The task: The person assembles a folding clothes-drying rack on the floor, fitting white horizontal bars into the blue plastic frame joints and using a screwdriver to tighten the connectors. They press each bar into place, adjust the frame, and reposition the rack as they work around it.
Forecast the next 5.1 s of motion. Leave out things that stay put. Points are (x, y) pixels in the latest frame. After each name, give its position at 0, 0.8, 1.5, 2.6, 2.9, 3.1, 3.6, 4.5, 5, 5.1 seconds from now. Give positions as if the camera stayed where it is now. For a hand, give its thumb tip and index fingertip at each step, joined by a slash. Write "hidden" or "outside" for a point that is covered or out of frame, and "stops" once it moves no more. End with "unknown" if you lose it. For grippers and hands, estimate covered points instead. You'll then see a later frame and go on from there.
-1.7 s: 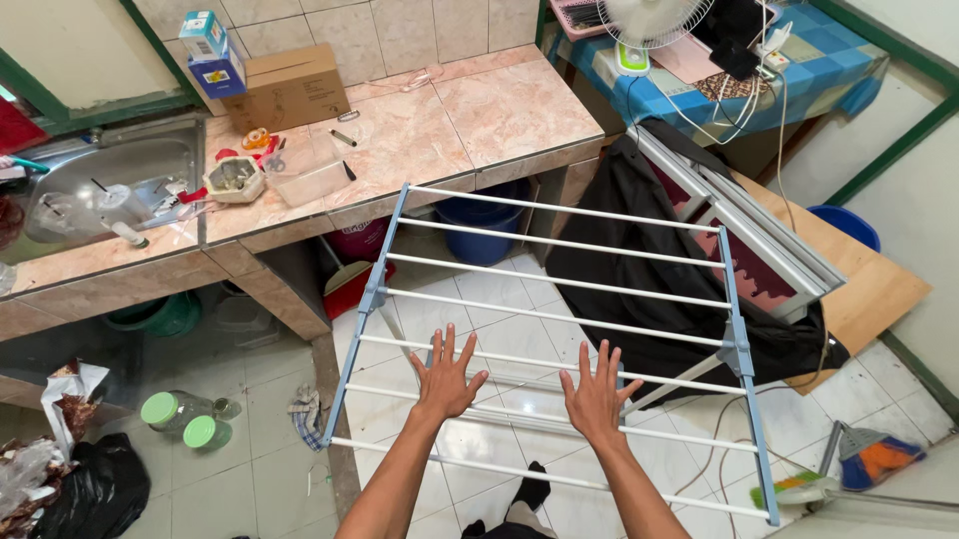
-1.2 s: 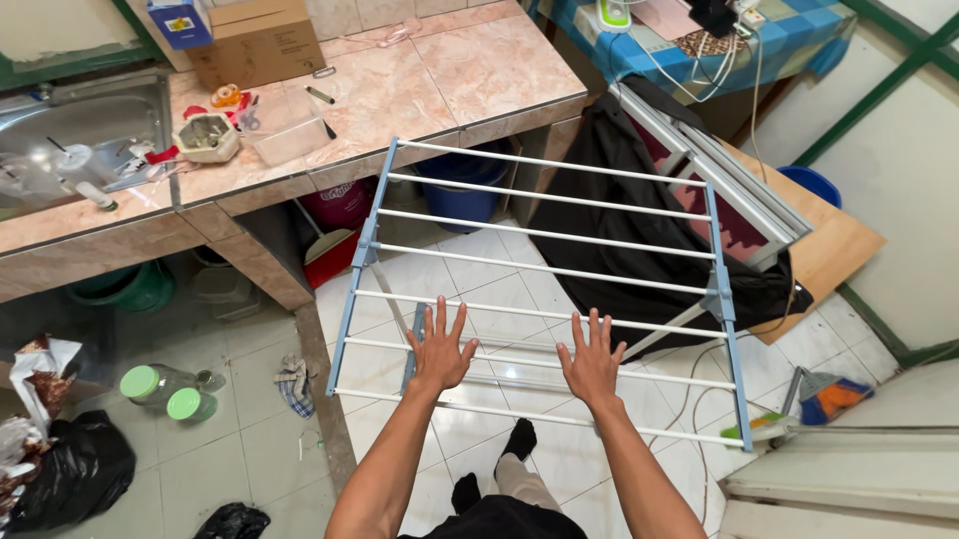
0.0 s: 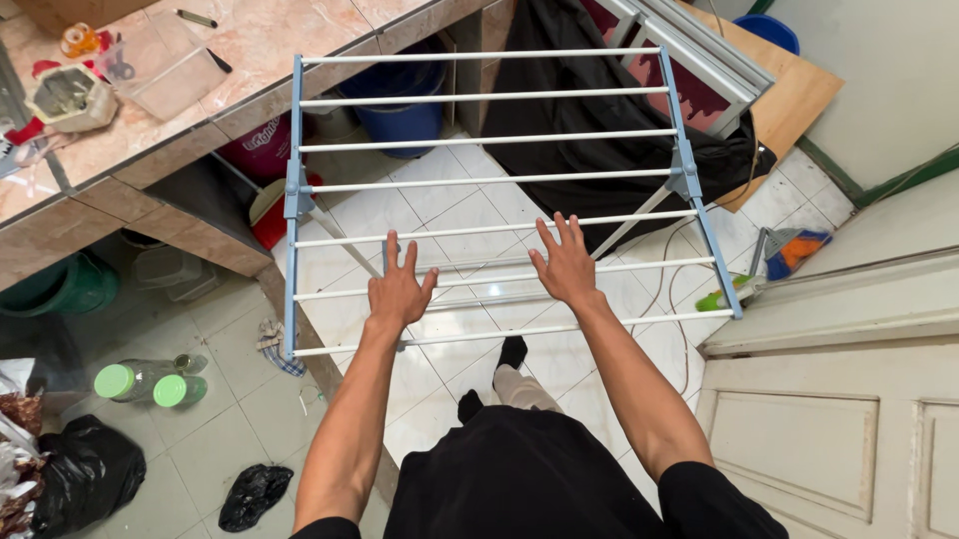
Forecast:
white and blue folding drying rack: (494, 183) (506, 176) (509, 178) (506, 182) (509, 182) (507, 181) (505, 162) (500, 173) (495, 196) (495, 196)
left hand: (434, 271)/(410, 243) (428, 236)/(417, 223) (450, 223)/(430, 231) (445, 226)/(429, 221) (377, 257)/(351, 231) (330, 281)/(291, 262) (318, 301)/(302, 262) (277, 210)/(283, 208) (211, 97)/(217, 98) (198, 76)/(204, 77)
right hand: (531, 252)/(539, 221) (518, 190)/(525, 169) (502, 167)/(494, 172) (496, 218)/(499, 206) (495, 214)/(500, 201) (491, 211)/(495, 201) (348, 288)/(357, 249) (290, 203)/(295, 193) (239, 130)/(240, 127) (238, 117)/(240, 116)

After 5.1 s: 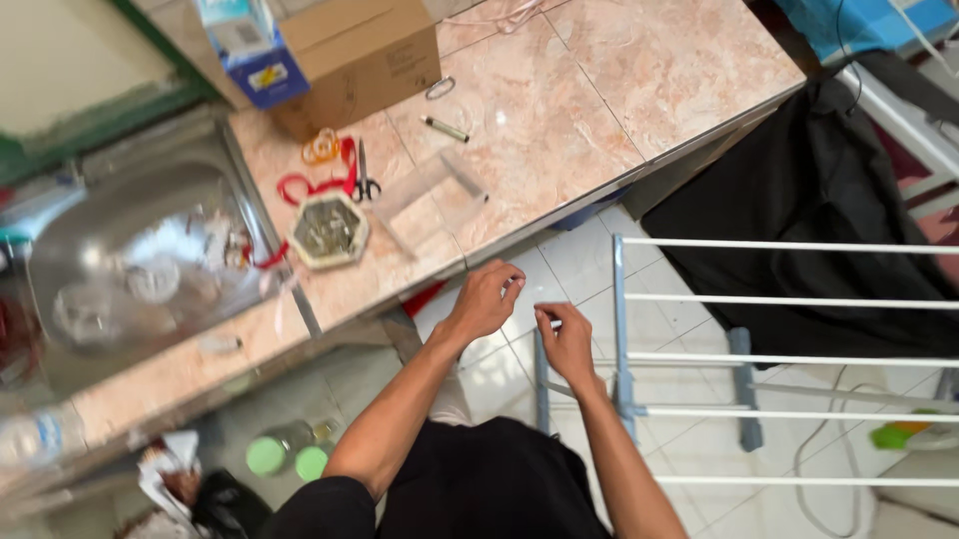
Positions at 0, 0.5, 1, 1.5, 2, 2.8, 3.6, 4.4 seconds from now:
black-handled screwdriver: (484, 196) (480, 193) (476, 190) (524, 171) (600, 237) (618, 352) outside outside
left hand: (520, 281)/(521, 279) (452, 162)/(455, 160) (460, 164)/(462, 162) (504, 188)/(517, 163) (574, 223)/(585, 219) (613, 378)/(623, 331) outside outside
right hand: (539, 314)/(537, 308) (491, 206)/(487, 194) (486, 204)/(486, 196) (548, 186)/(545, 185) (627, 264)/(610, 253) (585, 379)/(574, 364) outside/(629, 517) outside/(653, 533)

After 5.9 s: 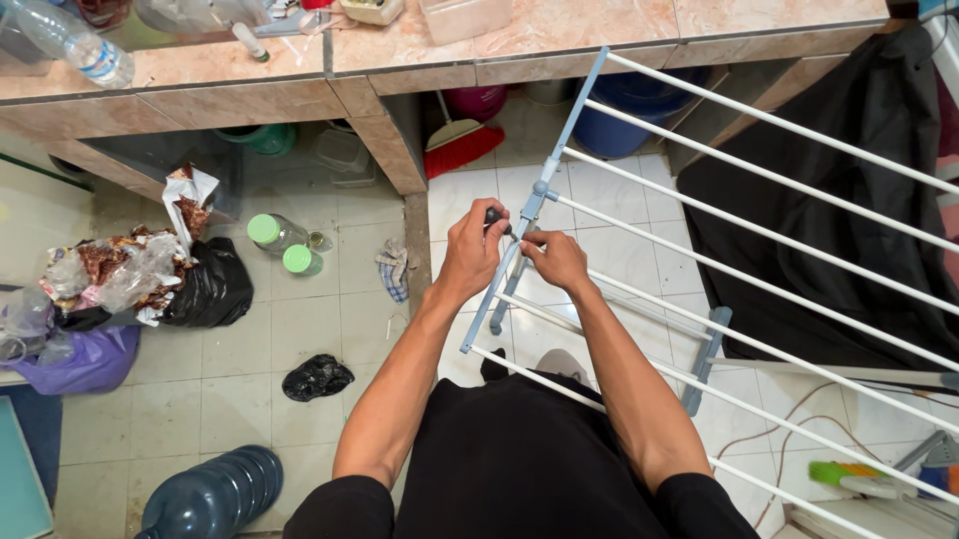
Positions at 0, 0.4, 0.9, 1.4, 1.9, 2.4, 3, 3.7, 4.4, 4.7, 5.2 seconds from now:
white and blue folding drying rack: (742, 273) (740, 267) (737, 266) (749, 277) (777, 279) (767, 266) (749, 252) (747, 245) (734, 239) (737, 243) (740, 244)
black-handled screwdriver: (496, 222) (500, 218) (522, 227) (524, 230) hidden hidden hidden hidden hidden hidden hidden
left hand: (503, 220)/(501, 210) (507, 222)/(507, 211) (522, 231)/(531, 218) (532, 235)/(535, 218) (543, 218)/(562, 189) (549, 169)/(552, 154) (535, 154)/(538, 139) (554, 151)/(532, 138) (524, 148)/(522, 126) (544, 146)/(527, 141) (555, 139)/(548, 130)
right hand: (521, 247)/(523, 240) (516, 248)/(520, 243) (518, 248)/(520, 242) (519, 250)/(521, 242) (527, 248)/(530, 240) (531, 216)/(538, 202) (528, 196)/(535, 184) (526, 195)/(524, 198) (521, 201)/(530, 185) stops

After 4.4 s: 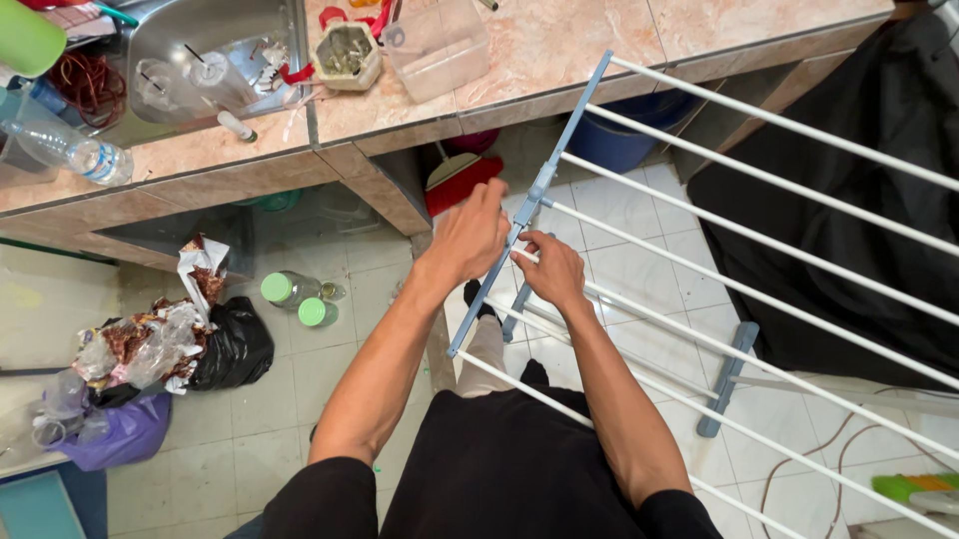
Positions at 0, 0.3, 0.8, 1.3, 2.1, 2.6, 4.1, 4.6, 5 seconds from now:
left hand: (505, 215)/(501, 192) (525, 210)/(508, 207) (535, 206)/(527, 197) (507, 201)/(514, 177) (512, 213)/(518, 184) (514, 215)/(521, 189) (513, 205)/(526, 170) (509, 210)/(528, 183) (505, 209)/(527, 185)
right hand: (512, 255)/(520, 238) (512, 255)/(519, 231) (515, 256)/(518, 237) (517, 255)/(516, 235) (519, 250)/(518, 237) (519, 252)/(518, 238) (512, 218)/(512, 203) stops

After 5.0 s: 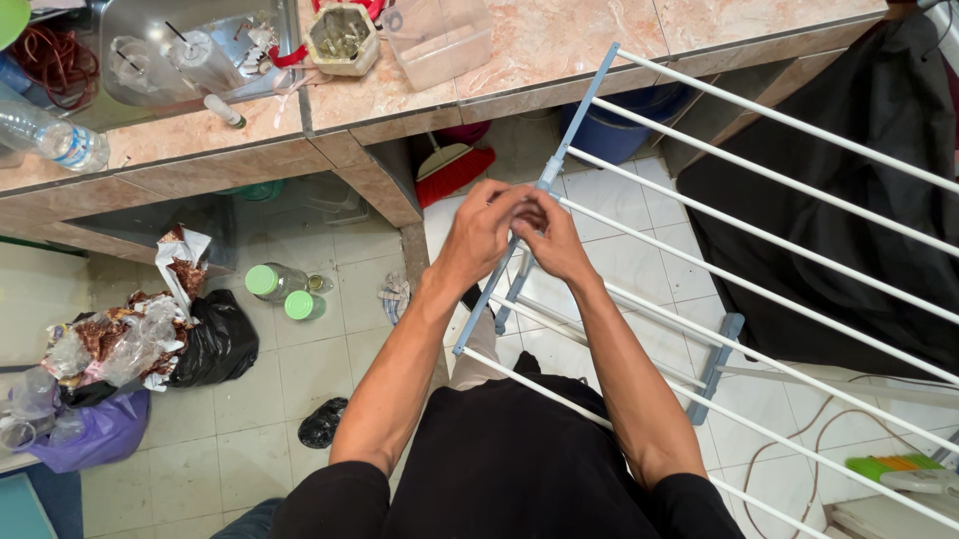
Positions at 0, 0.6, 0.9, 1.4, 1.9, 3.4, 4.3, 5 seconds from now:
white and blue folding drying rack: (743, 281) (745, 285) (744, 281) (743, 280) (744, 282) (770, 287) (771, 287) (759, 286)
left hand: (508, 211)/(530, 186) (510, 215)/(526, 183) (516, 207)/(524, 179) (522, 211)/(528, 189) (515, 216)/(537, 187) (537, 202)/(510, 200) (532, 208)/(513, 200) (533, 213)/(517, 202)
right hand: (513, 224)/(514, 204) (514, 222)/(513, 208) (516, 221)/(517, 208) (514, 229)/(516, 208) (516, 226)/(514, 209) (523, 244)/(519, 234) (520, 247)/(519, 234) (517, 249)/(522, 231)

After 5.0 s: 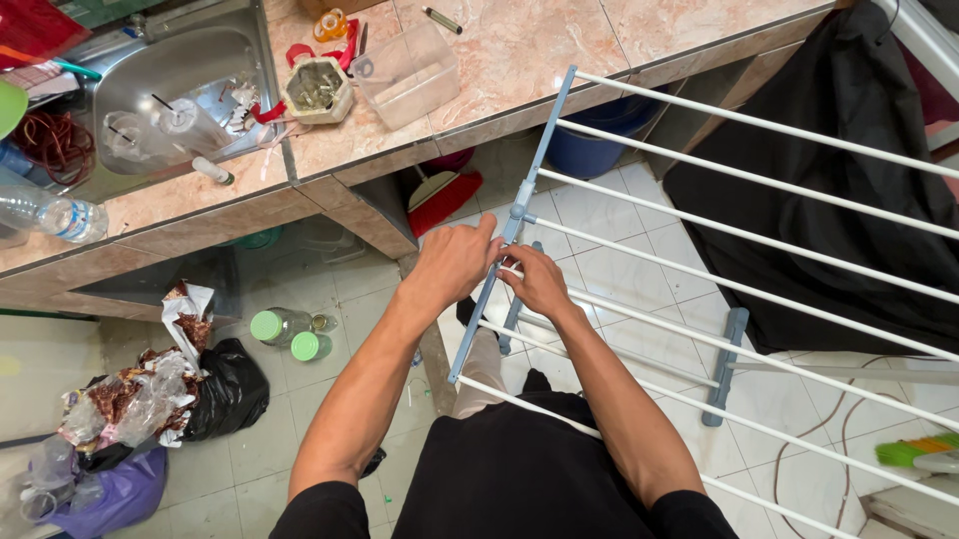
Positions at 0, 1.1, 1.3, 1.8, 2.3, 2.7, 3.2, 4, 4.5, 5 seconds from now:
left hand: (501, 242)/(485, 232) (488, 234)/(472, 217) (494, 233)/(483, 220) (496, 234)/(480, 223) (495, 239)/(487, 229) (496, 247)/(491, 236) (495, 247)/(487, 231) (494, 258)/(488, 234) (499, 249)/(489, 242) (494, 252)/(490, 229)

